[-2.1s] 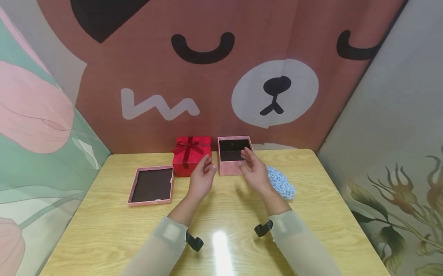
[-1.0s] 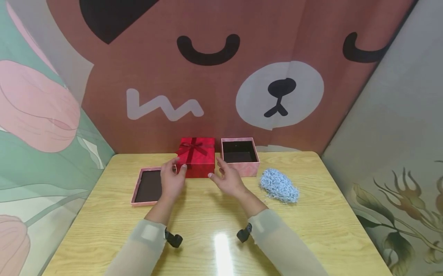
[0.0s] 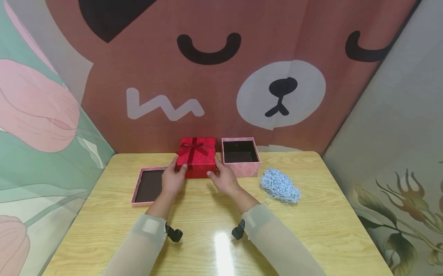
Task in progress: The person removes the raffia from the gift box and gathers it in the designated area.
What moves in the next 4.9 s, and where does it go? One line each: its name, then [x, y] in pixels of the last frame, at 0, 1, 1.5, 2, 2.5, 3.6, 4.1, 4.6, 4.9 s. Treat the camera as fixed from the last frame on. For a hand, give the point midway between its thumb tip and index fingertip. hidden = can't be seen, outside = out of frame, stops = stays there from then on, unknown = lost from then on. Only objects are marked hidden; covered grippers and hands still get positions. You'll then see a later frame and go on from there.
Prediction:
red gift box lid with ribbon bow: [197, 153] [201, 165] [203, 175] [207, 186] [213, 193] [226, 190] [227, 186] [219, 179] [212, 179]
red gift box base: [197, 173] [202, 187] [204, 198] [208, 211] [214, 219] [227, 217] [227, 197] stops
left hand: [183, 160] [186, 175] [189, 188] [192, 201] [197, 208] [211, 205] [210, 200] [201, 195] [194, 196]
right hand: [213, 163] [220, 174] [224, 186] [229, 199] [236, 207] [248, 205] [249, 201] [244, 195] [238, 195]

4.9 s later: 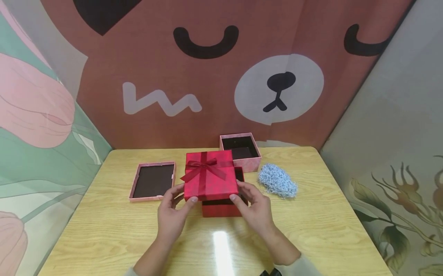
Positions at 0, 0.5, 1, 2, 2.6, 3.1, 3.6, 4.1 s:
red gift box lid with ribbon bow: [210, 175] [195, 177] [178, 185] [152, 197] [149, 205] [148, 217] [146, 224] [142, 229]
left hand: [192, 192] [174, 193] [158, 194] [129, 205] [122, 209] [122, 215] stops
right hand: [236, 190] [221, 193] [207, 200] [183, 212] [174, 215] [169, 228] [168, 232] [165, 235]

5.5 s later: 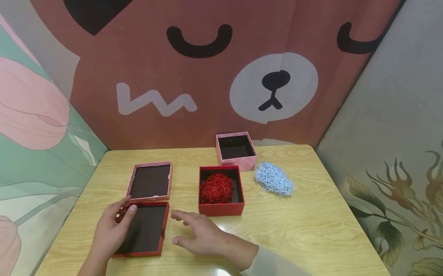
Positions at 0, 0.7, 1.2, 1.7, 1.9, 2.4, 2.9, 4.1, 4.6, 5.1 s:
bunch of red raffia: [217, 189] [217, 189] [217, 189] [217, 189] [217, 189] [208, 189] [208, 191] [208, 196] [209, 194] [211, 192]
left hand: [134, 202] [166, 195] [191, 193] [205, 193] stops
right hand: [172, 226] [194, 211] [208, 195] [213, 187] [212, 185] [211, 186] [209, 190] [209, 201] [209, 199] [209, 194]

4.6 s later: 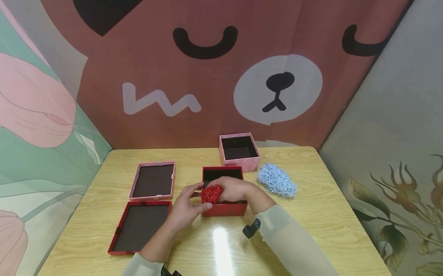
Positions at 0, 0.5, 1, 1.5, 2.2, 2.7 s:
bunch of red raffia: [213, 194] [215, 192] [223, 190] [232, 192] [256, 203] [266, 210]
right hand: [212, 199] [212, 194] [219, 188] [228, 188] [252, 199] [263, 205]

